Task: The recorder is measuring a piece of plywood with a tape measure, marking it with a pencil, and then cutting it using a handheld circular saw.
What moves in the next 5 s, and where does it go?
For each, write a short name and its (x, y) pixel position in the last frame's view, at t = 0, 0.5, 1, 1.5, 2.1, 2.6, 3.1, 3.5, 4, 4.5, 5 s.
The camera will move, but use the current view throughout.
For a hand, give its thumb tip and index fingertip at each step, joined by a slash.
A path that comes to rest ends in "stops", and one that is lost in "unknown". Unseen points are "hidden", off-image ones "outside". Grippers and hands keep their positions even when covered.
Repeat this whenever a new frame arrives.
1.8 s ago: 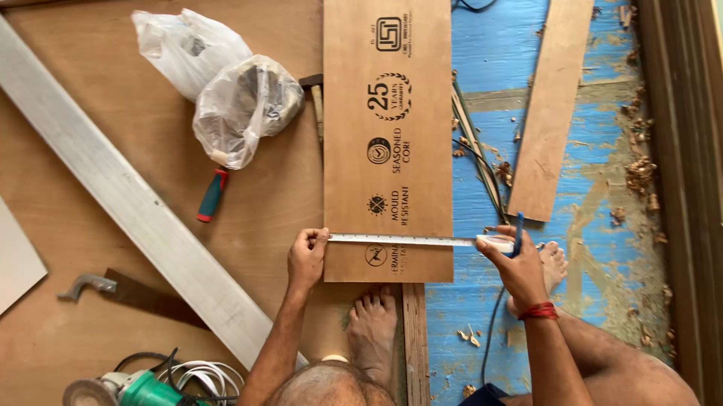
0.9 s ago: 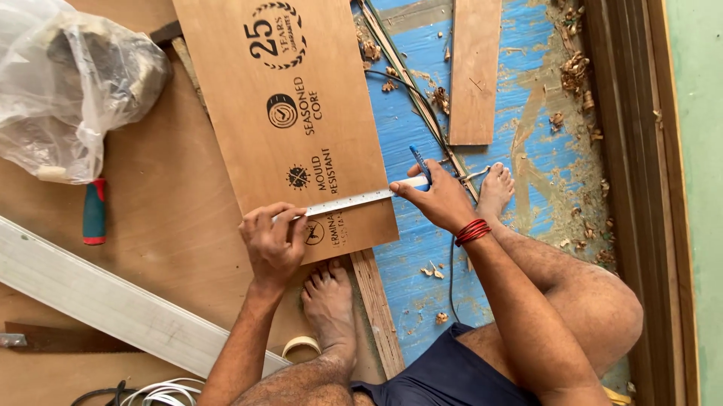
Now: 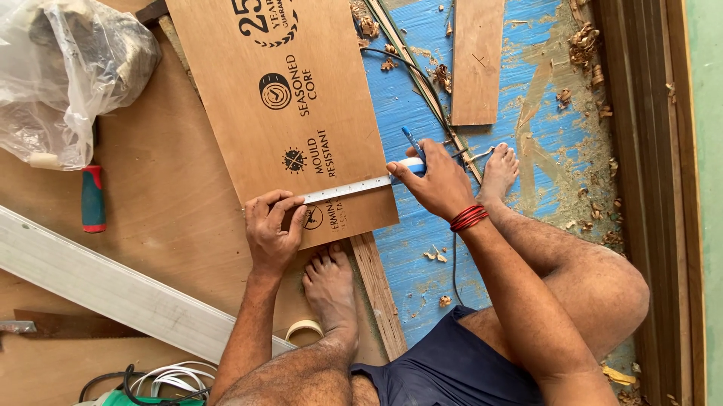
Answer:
blue and white tape measure: (412, 166) (403, 155) (405, 149) (405, 156) (409, 163) (405, 159) (402, 159) (404, 154) (401, 148) stops
blue pencil: (413, 144) (407, 135) (417, 142) (415, 138) (417, 149) (412, 149) (410, 148) (416, 167) (407, 177) stops
left hand: (303, 207)/(299, 199) (299, 212)/(294, 192) (306, 212)/(304, 191) (307, 211)/(304, 191) (304, 210)/(301, 189) (342, 197)/(338, 170) (364, 202)/(364, 172) stops
right hand: (390, 167)/(414, 157) (386, 161)/(412, 134) (400, 142)/(400, 153) (398, 137)/(410, 155) (409, 175)/(411, 144) (405, 171)/(406, 141) (395, 163)/(398, 138) (395, 161)/(384, 166) (385, 172)/(390, 169) stops

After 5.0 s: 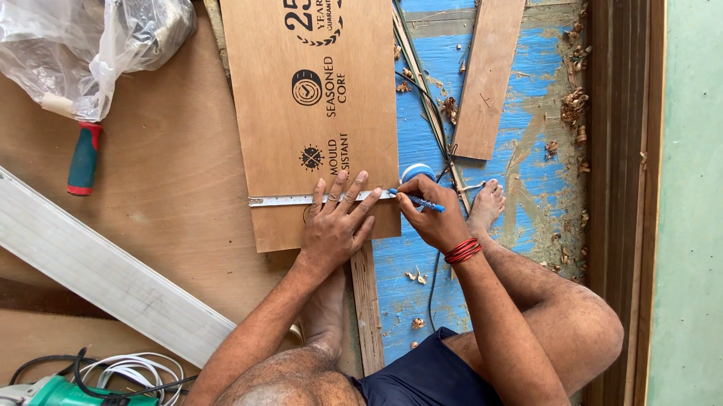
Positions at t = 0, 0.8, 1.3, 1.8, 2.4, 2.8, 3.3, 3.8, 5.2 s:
blue and white tape measure: (418, 174) (417, 173) (416, 173) (416, 173) (419, 189) (412, 199) (401, 199) (432, 174) outside
blue pencil: (418, 201) (417, 200) (416, 198) (417, 199) (435, 190) (421, 198) (409, 196) (451, 168) outside
left hand: (374, 220)/(379, 191) (373, 220)/(378, 192) (372, 220)/(378, 191) (373, 219)/(378, 191) (373, 221)/(379, 193) (371, 222)/(378, 194) (362, 226)/(369, 195) (296, 33)/outside outside
right hand: (399, 195)/(402, 191) (398, 195)/(402, 190) (397, 193)/(403, 188) (399, 194)/(403, 189) (411, 178)/(419, 171) (399, 201)/(411, 188) (389, 199)/(400, 192) (426, 154)/(427, 163) outside

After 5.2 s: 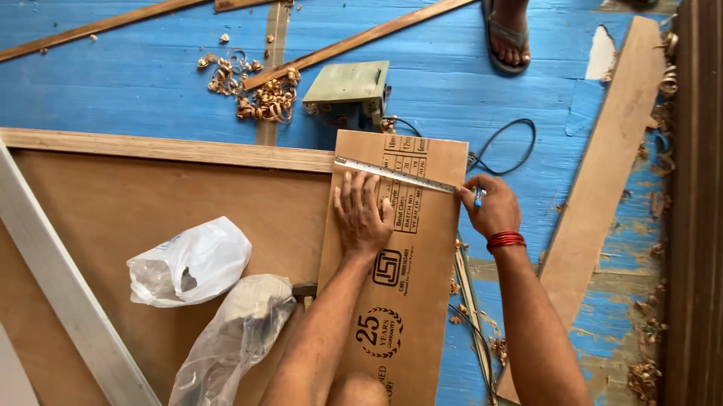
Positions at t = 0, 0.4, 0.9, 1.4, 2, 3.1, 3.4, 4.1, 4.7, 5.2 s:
blue and white tape measure: (476, 194) (478, 187) (476, 178) (481, 177) (481, 161) (471, 164) (478, 176) (476, 173) stops
blue pencil: (478, 197) (481, 178) (484, 161) (495, 216) (484, 190) (482, 166) (478, 178) (485, 182) (489, 160) (498, 182)
right hand: (460, 189)/(468, 187) (461, 182)/(481, 173) (464, 151)/(484, 166) (484, 190)/(470, 194) (465, 175)/(466, 176) (461, 165)/(470, 150) (464, 178)/(467, 164) (473, 156)/(472, 152) (466, 152)/(468, 156) (473, 156)/(473, 158)

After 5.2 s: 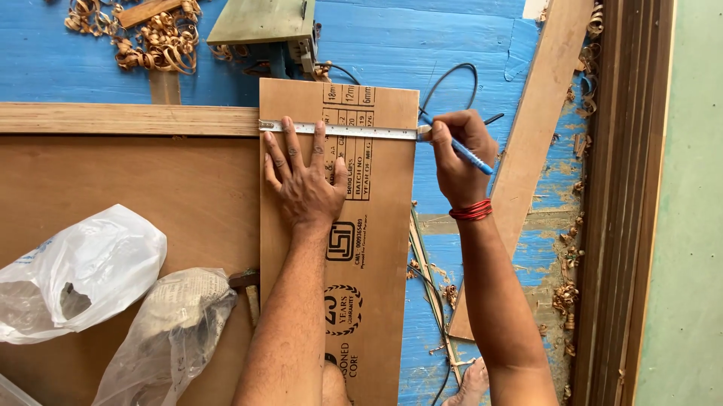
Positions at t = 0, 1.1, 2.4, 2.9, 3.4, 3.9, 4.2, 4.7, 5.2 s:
blue and white tape measure: (428, 132) (440, 112) (437, 109) (438, 108) (438, 106) (438, 105) (439, 105) (437, 115) (439, 121)
blue pencil: (463, 150) (440, 145) (436, 132) (436, 129) (437, 129) (436, 128) (437, 128) (457, 114) (461, 129)
right hand: (438, 120)/(436, 122) (418, 128)/(420, 131) (414, 121)/(418, 127) (414, 118)/(419, 124) (417, 119)/(420, 125) (415, 115)/(419, 121) (416, 116)/(420, 123) (436, 101)/(451, 86) (428, 129)/(439, 108)

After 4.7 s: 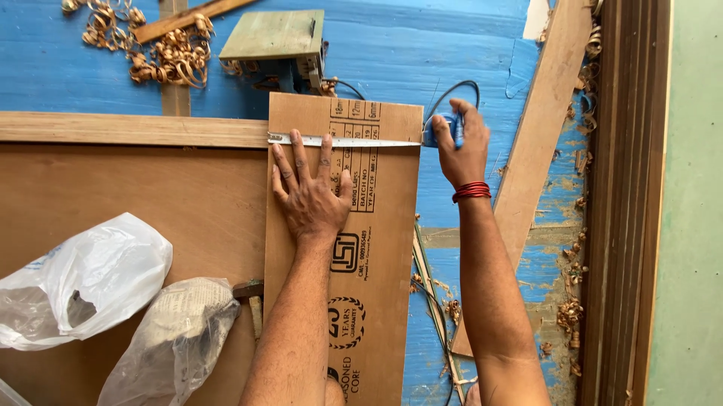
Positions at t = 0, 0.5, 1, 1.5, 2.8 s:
blue and white tape measure: (439, 131) (442, 136) (433, 138) (440, 172) outside
blue pencil: (459, 130) (464, 145) (455, 148) (470, 182) outside
left hand: (344, 173)/(325, 135) (342, 172)/(323, 134) (339, 173)/(317, 136) (337, 171)/(307, 144) outside
right hand: (438, 117)/(453, 103) (432, 144)/(442, 124) (427, 146)/(436, 129) (442, 183)/(451, 175) outside

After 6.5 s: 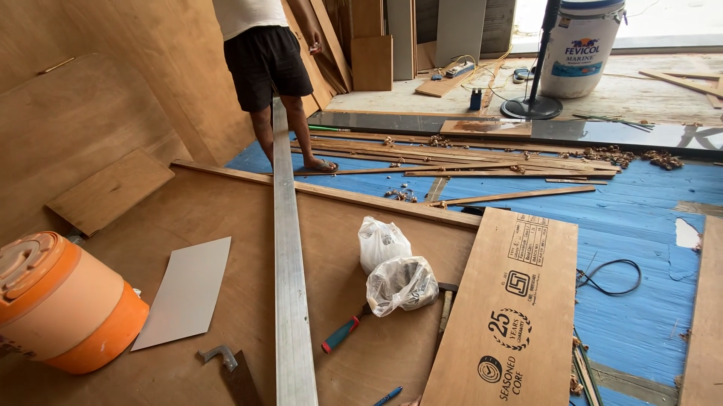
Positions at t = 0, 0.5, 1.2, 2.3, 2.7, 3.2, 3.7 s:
printed plywood board: (508, 324) (493, 333) (485, 323) (508, 310) (507, 313) (506, 310) (498, 315)
narrow plywood strip with angled tip: (707, 321) (707, 321) (707, 321) (685, 350) (682, 356) (669, 347) outside

